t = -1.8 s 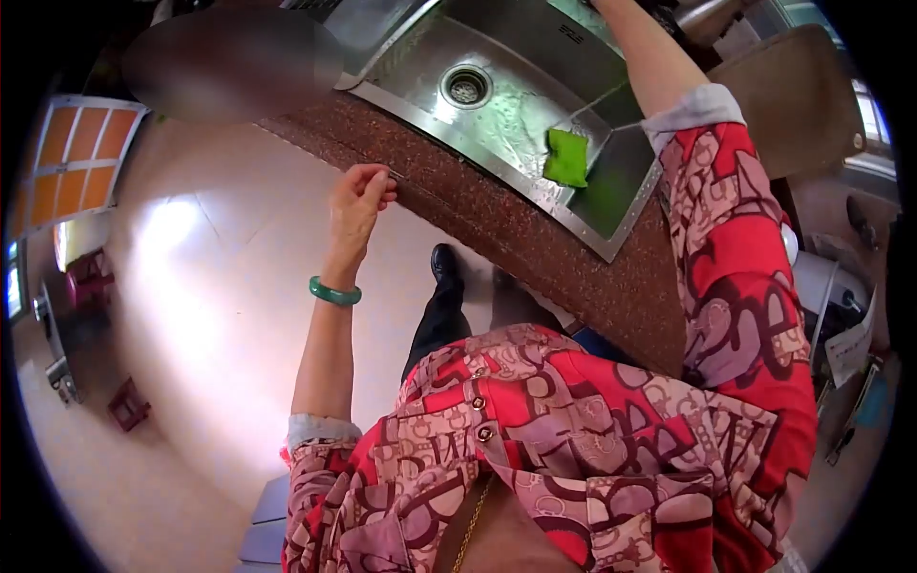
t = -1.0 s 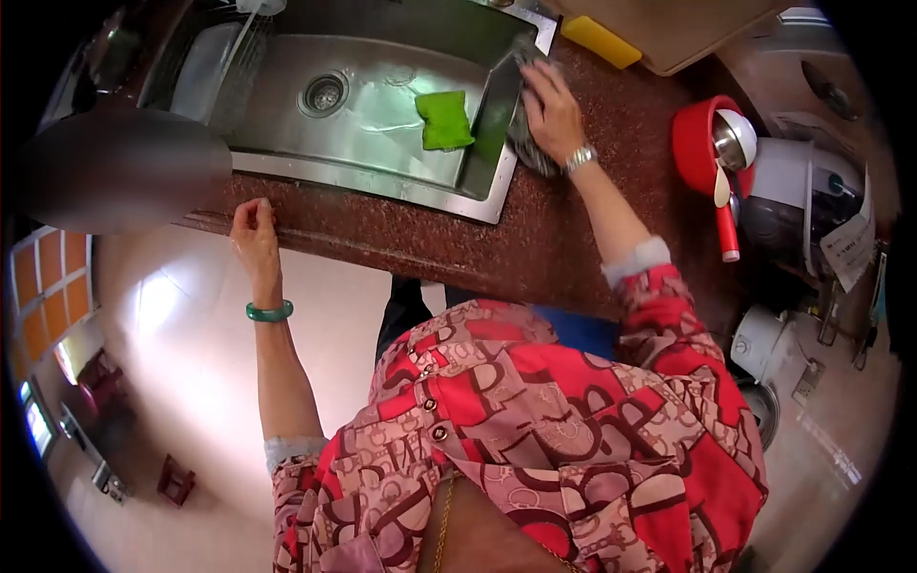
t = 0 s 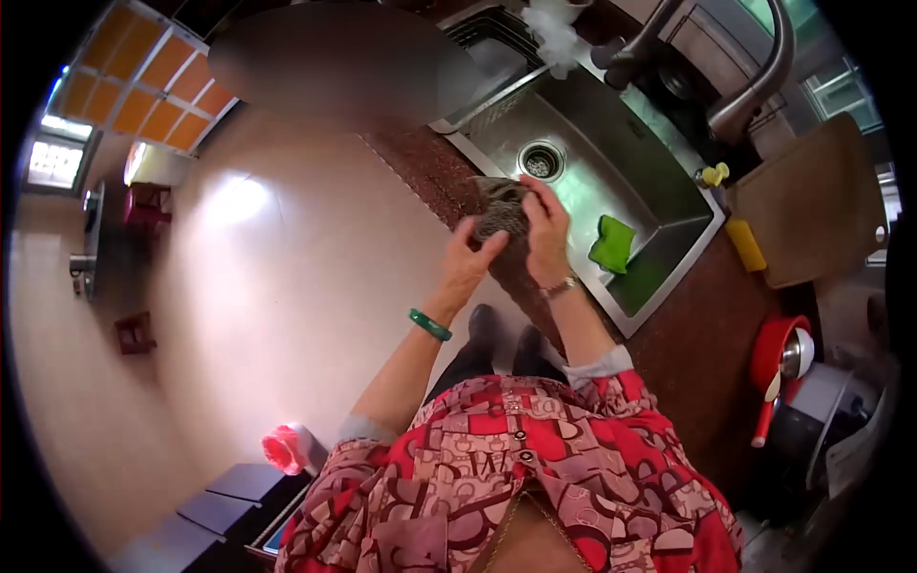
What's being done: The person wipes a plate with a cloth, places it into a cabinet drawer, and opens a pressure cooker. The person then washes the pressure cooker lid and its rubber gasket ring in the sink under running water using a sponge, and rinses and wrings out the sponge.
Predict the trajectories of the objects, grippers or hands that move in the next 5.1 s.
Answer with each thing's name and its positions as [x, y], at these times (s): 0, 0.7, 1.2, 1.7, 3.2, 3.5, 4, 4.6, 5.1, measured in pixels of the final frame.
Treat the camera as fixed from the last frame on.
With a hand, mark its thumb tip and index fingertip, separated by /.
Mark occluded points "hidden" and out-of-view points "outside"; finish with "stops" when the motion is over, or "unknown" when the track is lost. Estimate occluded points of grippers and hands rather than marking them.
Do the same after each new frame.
green sponge cloth: [612, 244] [612, 244] [612, 244] [612, 244] [546, 175] [551, 191] [569, 192] stops
dark gray knitted dishcloth: [500, 209] [590, 249] [634, 338] [664, 317] [691, 297] stops
left hand: [499, 231]/[489, 220] [559, 255]/[556, 237] [589, 292]/[585, 264] [552, 299]/[550, 294] [538, 150]/[548, 156] [553, 134]/[563, 169] [557, 171]/[562, 157] [571, 194]/[576, 178] [598, 170]/[593, 185]
right hand: [527, 195]/[520, 180] [627, 226]/[633, 216] [642, 288]/[639, 278] [643, 313]/[666, 286] [573, 152]/[576, 125] [560, 167]/[550, 119] [563, 193]/[559, 181] [585, 196]/[590, 191] [595, 172]/[596, 149]

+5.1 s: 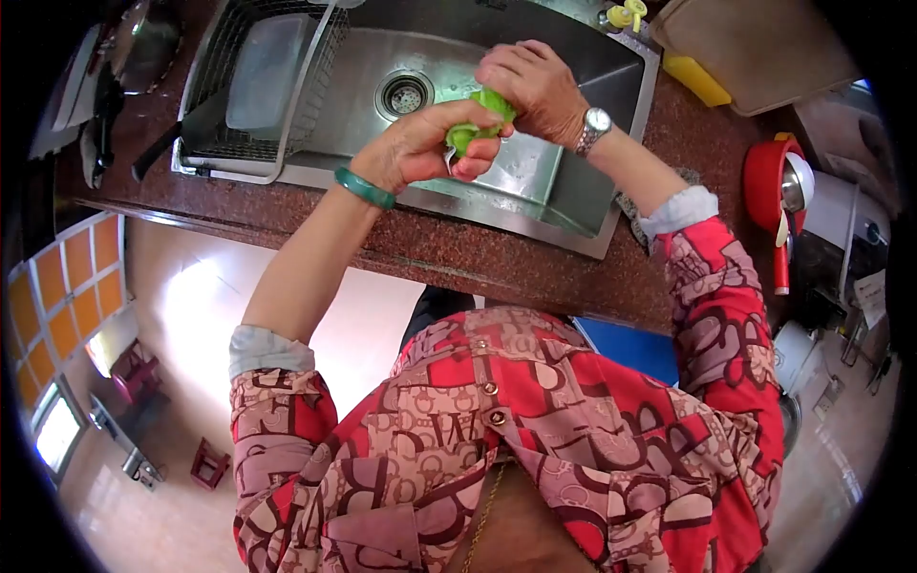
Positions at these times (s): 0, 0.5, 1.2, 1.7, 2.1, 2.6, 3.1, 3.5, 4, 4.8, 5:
green sponge cloth: [480, 122] [490, 101] [509, 114] [485, 116] [502, 126] [518, 124] [578, 92] outside outside stops
left hand: [495, 110]/[499, 130] [473, 97]/[467, 84] [489, 124]/[479, 105] [439, 86]/[457, 84] [472, 106]/[471, 92] [487, 111]/[483, 100] [428, 133]/[433, 128] [410, 190]/[416, 188] [424, 270]/[421, 239] [262, 443]/[265, 435] [229, 433]/[233, 425]
right hand: [493, 99]/[478, 72] [475, 123]/[491, 132] [524, 86]/[523, 93] [529, 103]/[516, 88] [539, 99]/[518, 96] [545, 102]/[537, 93] [595, 80]/[594, 69] outside [483, 118]/[475, 110] [211, 370]/[207, 361] [141, 337]/[134, 327]

